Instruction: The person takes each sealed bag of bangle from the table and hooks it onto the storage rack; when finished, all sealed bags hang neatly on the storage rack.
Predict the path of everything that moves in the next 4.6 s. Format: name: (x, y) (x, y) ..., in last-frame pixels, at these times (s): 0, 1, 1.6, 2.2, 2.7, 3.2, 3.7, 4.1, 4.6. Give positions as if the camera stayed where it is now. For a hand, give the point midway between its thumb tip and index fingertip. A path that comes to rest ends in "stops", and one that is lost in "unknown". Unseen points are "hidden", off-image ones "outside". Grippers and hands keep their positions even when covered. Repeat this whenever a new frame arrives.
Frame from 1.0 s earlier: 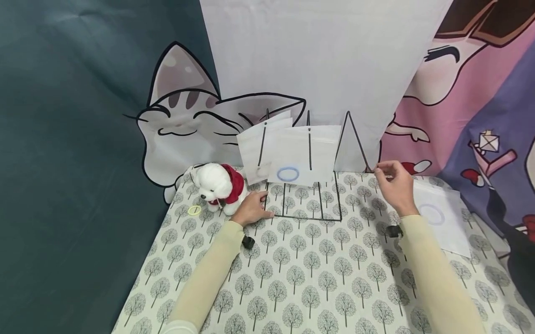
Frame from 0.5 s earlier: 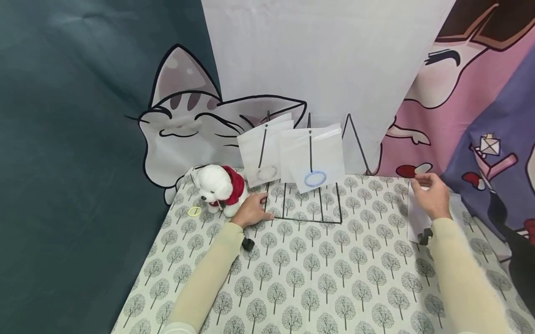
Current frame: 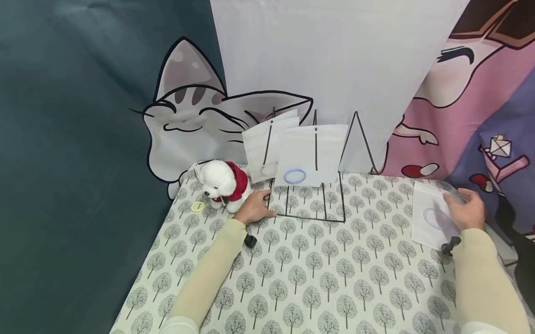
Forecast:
white sealed bag with purple bangle: (436, 216) (429, 218) (420, 214) (419, 211) (406, 207) (394, 210) (379, 202) (371, 196) (362, 178)
right hand: (457, 192) (455, 201) (444, 185) (444, 185) (436, 184) (429, 190) (412, 185) (402, 175) (392, 158)

